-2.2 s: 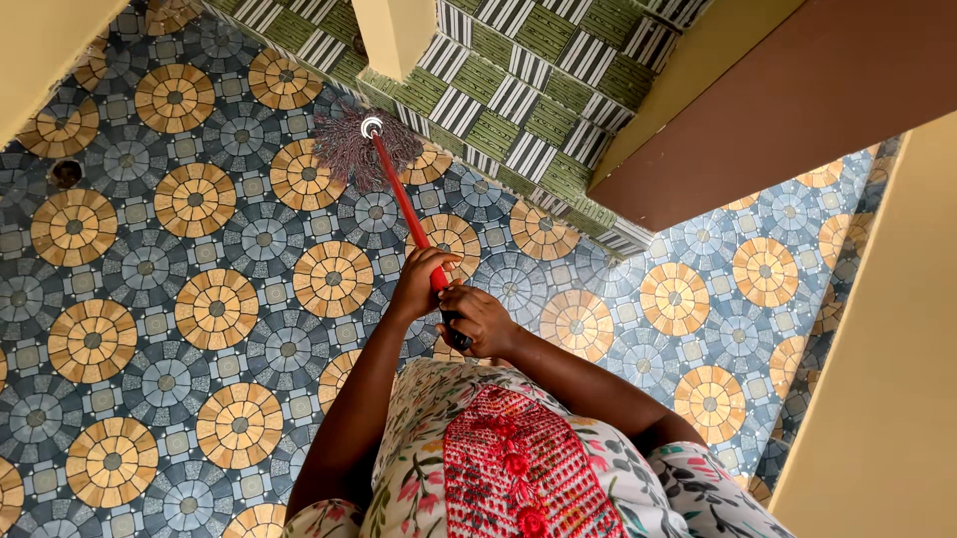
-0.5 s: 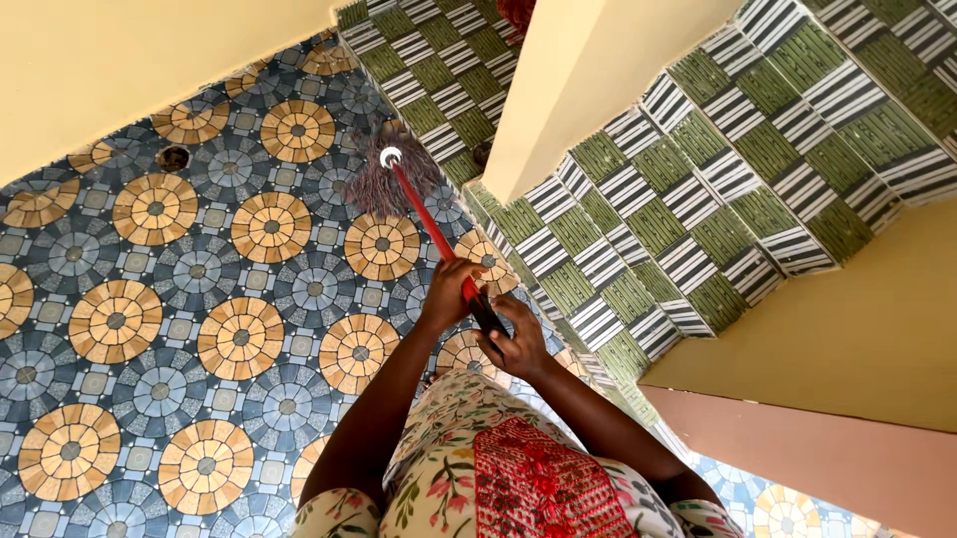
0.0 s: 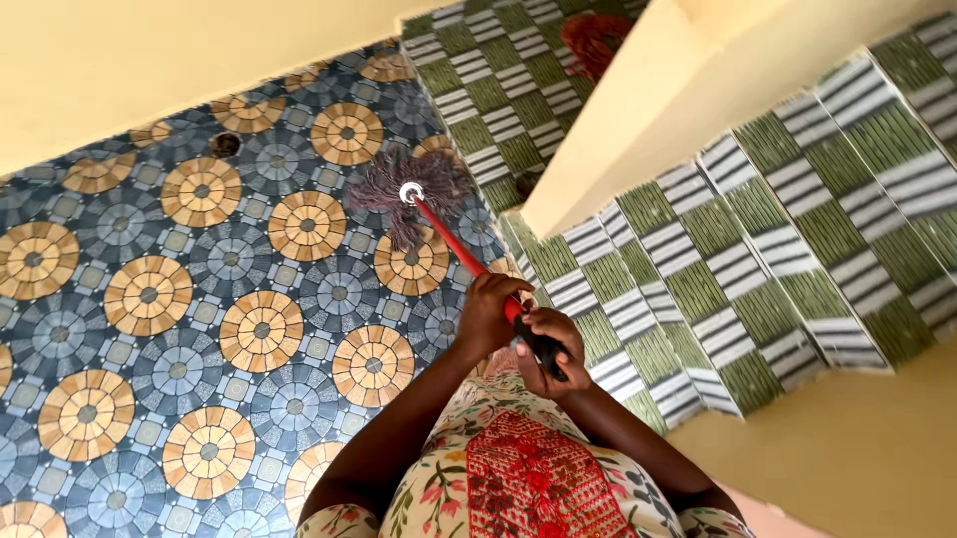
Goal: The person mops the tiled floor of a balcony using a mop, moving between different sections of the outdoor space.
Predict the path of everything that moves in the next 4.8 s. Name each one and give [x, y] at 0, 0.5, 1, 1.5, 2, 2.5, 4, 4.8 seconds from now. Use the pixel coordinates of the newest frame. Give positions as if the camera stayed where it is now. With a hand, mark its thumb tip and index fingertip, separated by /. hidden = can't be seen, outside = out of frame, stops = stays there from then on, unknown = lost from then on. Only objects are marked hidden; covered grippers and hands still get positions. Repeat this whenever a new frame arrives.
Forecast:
string mop with red handle: [441, 232] [412, 134] [378, 113] [286, 94] [176, 103] outside outside outside
left hand: [529, 307]/[528, 292] [468, 221]/[471, 202] [467, 180]/[466, 168] [379, 180]/[377, 173] [304, 136]/[299, 131] [173, 198]/[152, 194] outside outside
right hand: [520, 343]/[560, 354] [464, 245]/[471, 227] [456, 179]/[467, 163] [356, 189]/[359, 177] [274, 145]/[278, 129] [111, 189]/[96, 167] outside outside

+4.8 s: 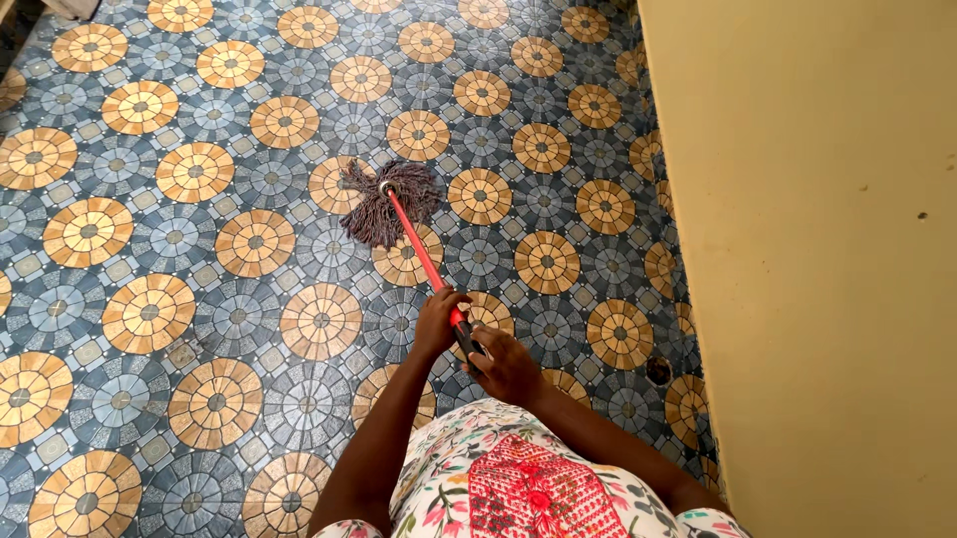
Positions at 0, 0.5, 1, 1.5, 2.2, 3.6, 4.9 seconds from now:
string mop with red handle: [410, 233] [382, 347] [346, 349] [375, 364] [322, 245] [314, 104] outside
left hand: [467, 314]/[468, 300] [448, 396]/[448, 369] [413, 406]/[408, 395] [437, 404]/[436, 381] [400, 316]/[385, 296] [377, 165]/[374, 158] [287, 35]/[289, 30]
right hand: [463, 369]/[472, 355] [434, 475]/[444, 456] [417, 491]/[414, 474] [440, 485]/[455, 456] [398, 363]/[391, 335] [365, 163]/[371, 142] [249, 11]/outside

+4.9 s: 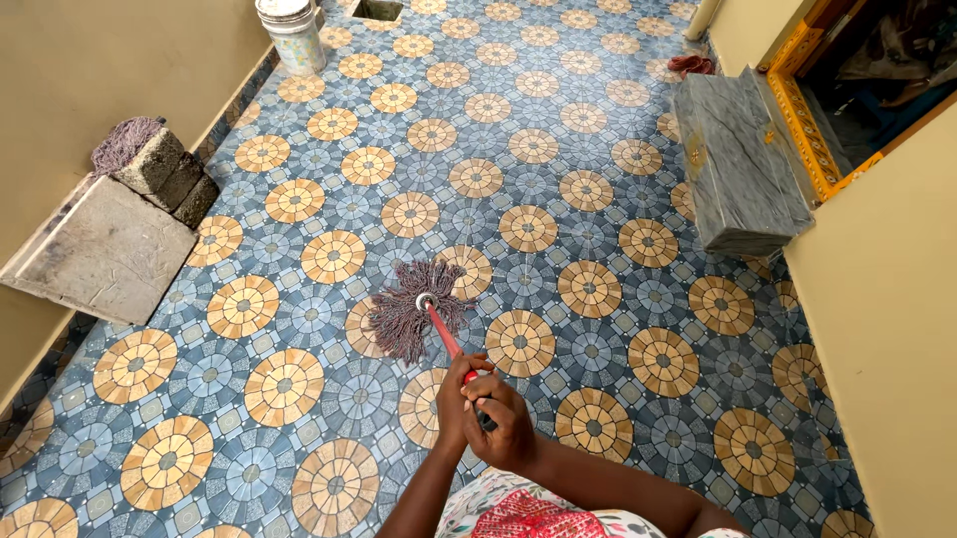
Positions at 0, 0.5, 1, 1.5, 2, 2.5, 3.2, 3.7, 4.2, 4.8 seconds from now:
string mop with red handle: [443, 332] [436, 249] [462, 203] [449, 167] [415, 131] [408, 128] [426, 90] [441, 48] [447, 37] outside
left hand: [486, 379]/[486, 369] [469, 295]/[460, 289] [492, 248]/[487, 243] [479, 217]/[481, 211] [449, 179]/[450, 176] [428, 201]/[429, 198] [438, 147]/[442, 142] [453, 105]/[459, 96] [461, 98]/[465, 88] [450, 28]/[453, 24]
right hand: [466, 405]/[481, 401] [441, 319]/[444, 304] [474, 245]/[484, 224] [468, 216]/[475, 199] [424, 158]/[429, 138] [404, 201]/[403, 188] [414, 136]/[416, 122] [436, 86]/[441, 67] [447, 72]/[454, 61] outside

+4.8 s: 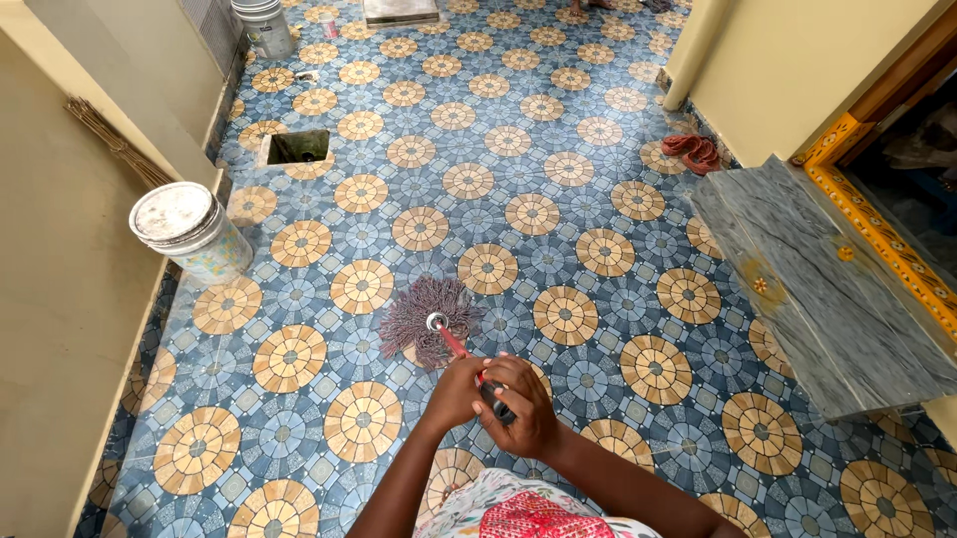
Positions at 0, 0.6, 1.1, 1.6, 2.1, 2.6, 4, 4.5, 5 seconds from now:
string mop with red handle: [453, 344] [421, 250] [417, 218] [395, 171] [373, 157] [345, 152] [319, 159] stops
left hand: [491, 387]/[493, 374] [466, 315]/[467, 303] [466, 263]/[463, 253] [445, 214]/[439, 210] [425, 204]/[422, 193] [401, 192]/[402, 187] [370, 218]/[374, 207] stops
right hand: [478, 404]/[496, 392] [444, 324]/[454, 310] [442, 235]/[453, 217] [425, 200]/[435, 184] [399, 187]/[407, 165] [364, 161]/[369, 139] [329, 195]/[330, 175] [326, 189]/[324, 155] [329, 193]/[328, 162]

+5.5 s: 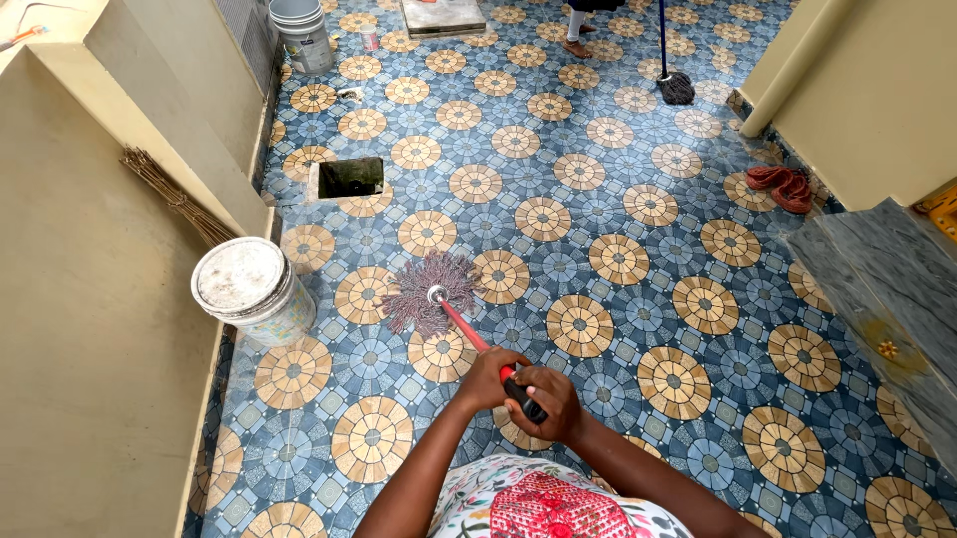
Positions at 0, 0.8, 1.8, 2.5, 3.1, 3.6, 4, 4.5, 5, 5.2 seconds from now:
string mop with red handle: [464, 326] [452, 316] [447, 321] [448, 332] [455, 353] [445, 330] [446, 336] [439, 341] [433, 329] [443, 352]
left hand: [525, 383]/[526, 365] [507, 391]/[507, 374] [506, 388]/[505, 372] [512, 388]/[509, 371] [529, 395]/[529, 367] [508, 372]/[504, 362] [509, 383]/[505, 367] [505, 386]/[499, 375] [500, 385]/[496, 366] [513, 396]/[504, 371]
right hand: [509, 404]/[530, 389] [490, 414]/[505, 402] [489, 409]/[505, 395] [495, 408]/[513, 395] [517, 402]/[541, 388] [495, 400]/[512, 387] [493, 408]/[510, 393] [487, 416]/[503, 406] [481, 407]/[497, 390] [493, 413]/[507, 399]

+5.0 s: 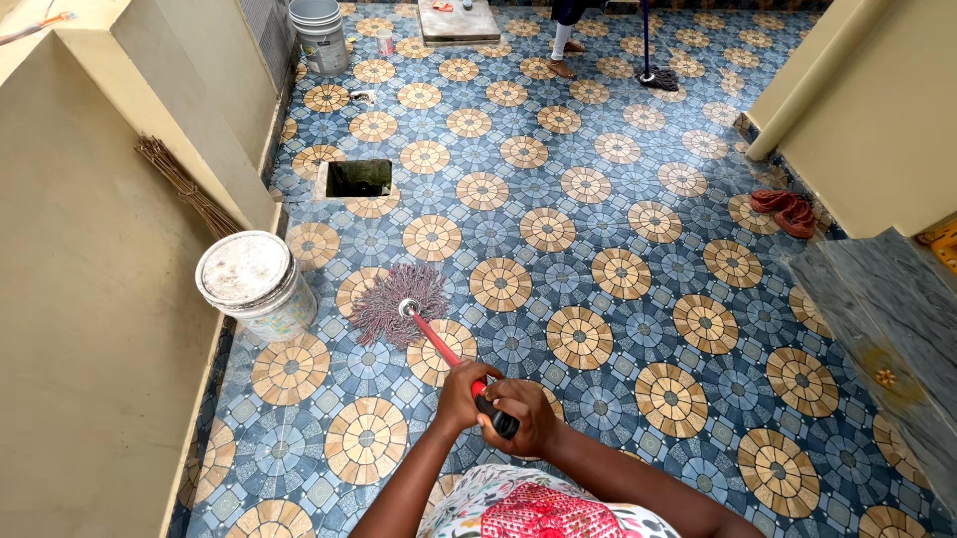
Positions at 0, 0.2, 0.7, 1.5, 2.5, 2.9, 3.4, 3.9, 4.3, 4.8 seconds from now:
string mop with red handle: [435, 341] [445, 364] [423, 334] [447, 371] [432, 356] [416, 326] [445, 365] [426, 333] [472, 359] [449, 329]
left hand: [500, 400]/[497, 381] [513, 412]/[505, 386] [485, 391]/[478, 384] [522, 408]/[509, 393] [487, 373]/[475, 377] [472, 373]/[468, 363] [507, 399]/[502, 381] [486, 387]/[483, 376] [536, 397]/[534, 379] [502, 383]/[503, 370]
right hand: [481, 421]/[497, 405] [493, 428]/[508, 414] [464, 428]/[476, 413] [505, 427]/[525, 411] [465, 411]/[487, 398] [453, 407]/[467, 389] [487, 443]/[501, 428] [494, 430]/[493, 424] [532, 428]/[551, 428] [508, 419]/[513, 414]

